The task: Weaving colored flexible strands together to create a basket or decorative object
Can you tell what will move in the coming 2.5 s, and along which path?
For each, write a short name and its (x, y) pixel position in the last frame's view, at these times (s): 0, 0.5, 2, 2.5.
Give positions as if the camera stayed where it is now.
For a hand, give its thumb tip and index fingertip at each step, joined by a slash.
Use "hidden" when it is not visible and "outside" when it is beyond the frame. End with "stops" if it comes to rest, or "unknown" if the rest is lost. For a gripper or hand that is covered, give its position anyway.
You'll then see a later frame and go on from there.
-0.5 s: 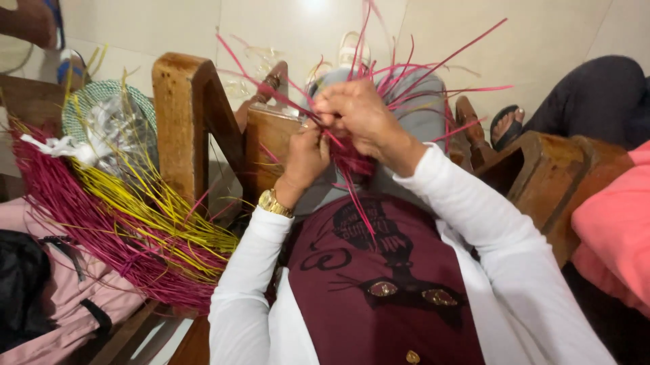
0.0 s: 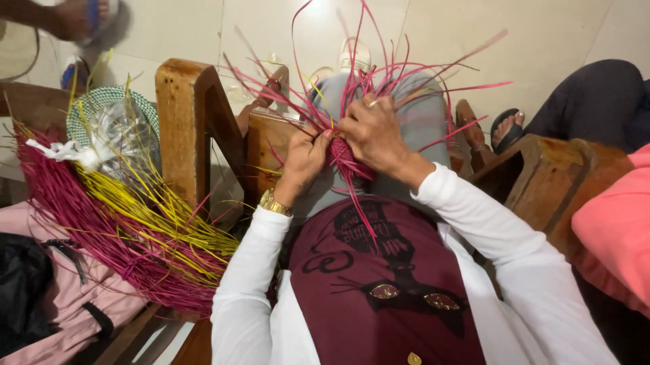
left hand: (330, 126)/(332, 139) (322, 135)/(323, 145) (327, 130)/(327, 136) (313, 128)/(322, 115)
right hand: (339, 131)/(344, 130) (328, 152)/(332, 156) (339, 141)/(337, 136) (340, 135)/(337, 134)

